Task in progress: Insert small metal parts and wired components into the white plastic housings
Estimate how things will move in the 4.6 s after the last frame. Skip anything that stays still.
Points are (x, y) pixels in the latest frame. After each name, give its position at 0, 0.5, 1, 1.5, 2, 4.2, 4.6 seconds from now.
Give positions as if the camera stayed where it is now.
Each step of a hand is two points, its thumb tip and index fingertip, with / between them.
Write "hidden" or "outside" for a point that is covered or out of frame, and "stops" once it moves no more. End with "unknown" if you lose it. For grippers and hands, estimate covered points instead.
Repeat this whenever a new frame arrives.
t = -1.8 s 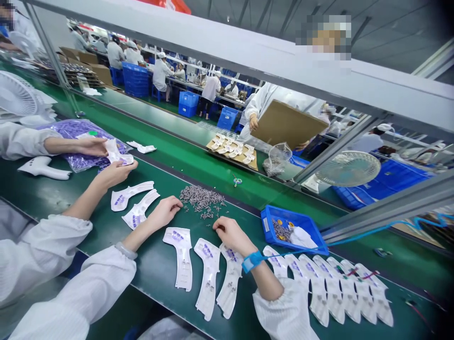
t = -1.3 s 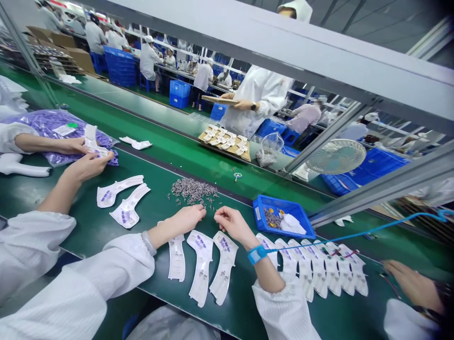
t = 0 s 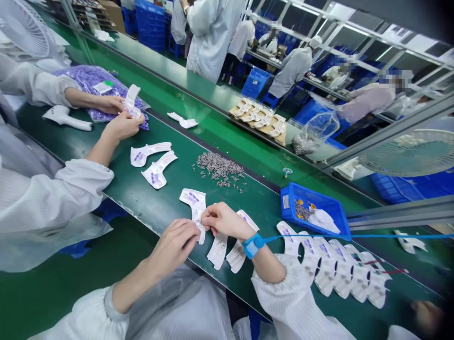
white plastic housing with purple buttons: (196, 210) (193, 207) (196, 207) (201, 210) (204, 211) (309, 270) (320, 264)
white plastic housing with purple buttons: (241, 241) (241, 241) (241, 241) (241, 241) (241, 241) (328, 274) (331, 268)
left hand: (197, 235)/(203, 239) (195, 232)/(200, 237) (193, 223)/(197, 225) (196, 215)/(197, 219) (199, 215)/(198, 216) (292, 274)/(286, 272) (306, 266)/(304, 274)
right hand: (204, 222)/(206, 227) (204, 221)/(205, 224) (211, 214)/(205, 215) (207, 222)/(206, 223) (207, 222)/(203, 224) (332, 293)/(329, 280) (340, 286)/(332, 273)

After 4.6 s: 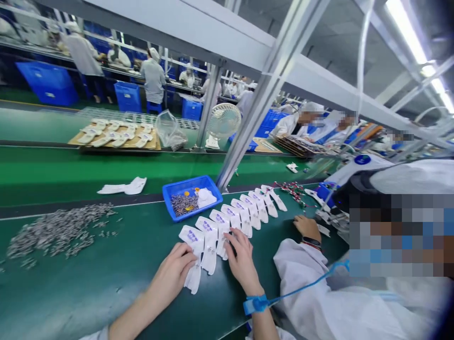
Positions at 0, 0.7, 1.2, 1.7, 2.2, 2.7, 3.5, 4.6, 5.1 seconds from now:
white plastic housing with purple buttons: (194, 253) (192, 241) stops
white plastic housing with purple buttons: hidden outside (22, 331) (147, 281) (145, 285) stops
white plastic housing with purple buttons: outside outside outside outside (97, 339) stops
left hand: (195, 259)/(200, 265) (6, 274)/(7, 263) outside/(9, 319) outside/(137, 334) (74, 257)/(91, 247) (93, 239)/(104, 237) (78, 246)/(89, 238) (88, 238)/(101, 232) (96, 221)/(104, 220)

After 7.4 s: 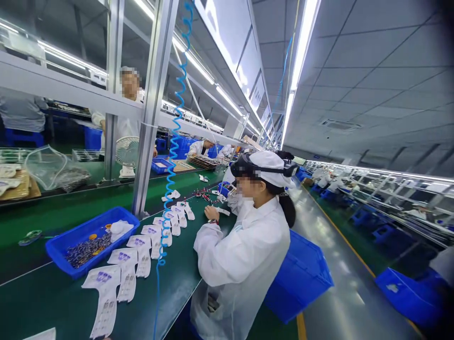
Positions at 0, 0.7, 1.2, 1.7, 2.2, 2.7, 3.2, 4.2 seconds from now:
white plastic housing with purple buttons: (39, 335) (39, 335) outside outside outside outside outside outside

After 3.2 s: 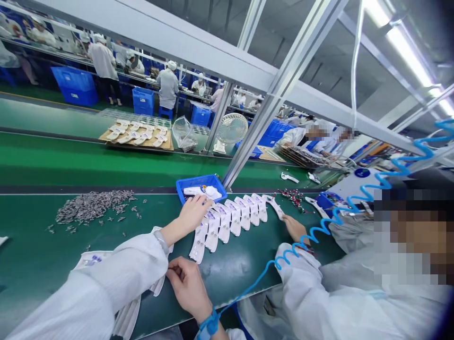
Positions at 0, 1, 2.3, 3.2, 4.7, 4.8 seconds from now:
white plastic housing with purple buttons: (159, 269) (159, 269) (162, 249) (159, 242) stops
white plastic housing with purple buttons: (128, 314) (128, 314) (128, 314) (128, 314) (124, 280) (126, 279)
white plastic housing: (202, 192) outside outside stops
left hand: (205, 209)/(213, 202) outside (151, 297)/(163, 292) (89, 240)/(90, 243) (108, 329)/(127, 324) (107, 333)/(128, 328)
right hand: (171, 270)/(167, 273) (169, 264)/(174, 263) (158, 266)/(167, 259) (132, 231)/(130, 232) (127, 296)/(135, 297) (125, 303)/(133, 304)

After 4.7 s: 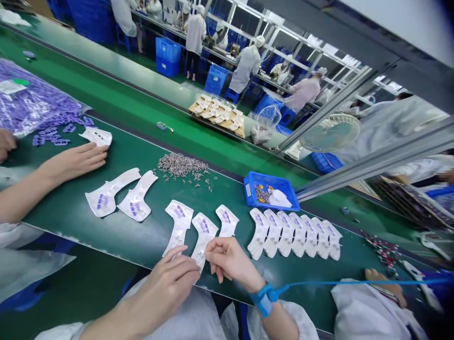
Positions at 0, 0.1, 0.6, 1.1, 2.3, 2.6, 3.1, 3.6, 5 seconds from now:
white plastic housing with purple buttons: (227, 222) (227, 222) (227, 222) (227, 222) (227, 222) (227, 222) (227, 222) (227, 222) (234, 234)
white plastic housing with purple buttons: (203, 240) (203, 240) (202, 241) (203, 237) (201, 241) (201, 241) (200, 240) (200, 238) (216, 237)
left hand: (193, 272)/(205, 277) (190, 274)/(203, 280) (189, 272)/(199, 281) (188, 272)/(200, 279) (181, 236)/(182, 245) (181, 236)/(180, 244) (182, 235)/(179, 236) (189, 270)/(196, 272) (196, 263)/(209, 264)
right hand: (204, 255)/(206, 257) (201, 259)/(203, 261) (202, 256)/(204, 258) (206, 257)/(205, 255) (219, 205)/(215, 206) (222, 216)/(220, 217) (205, 243)/(205, 245) (196, 251)/(199, 253) (233, 247)/(226, 237)

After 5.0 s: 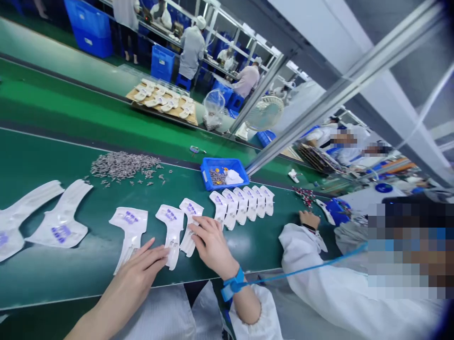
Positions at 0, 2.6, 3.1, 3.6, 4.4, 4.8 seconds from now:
white plastic housing with purple buttons: (190, 223) (239, 208) stops
white plastic housing with purple buttons: (172, 232) (223, 206) stops
white plastic housing with purple buttons: (131, 234) (161, 225) (158, 222) (175, 227) (164, 228) (163, 228)
white plastic housing with purple buttons: (62, 221) (62, 221) (74, 215) (140, 235) (135, 246) (137, 243)
white plastic housing with purple buttons: (18, 222) (18, 222) (14, 228) (123, 261) (88, 253) (95, 256)
right hand: (194, 235)/(186, 227) (145, 251)/(143, 231) (150, 241)/(140, 226) (174, 234)/(167, 217) (161, 203)/(153, 196) (171, 179)/(163, 177)

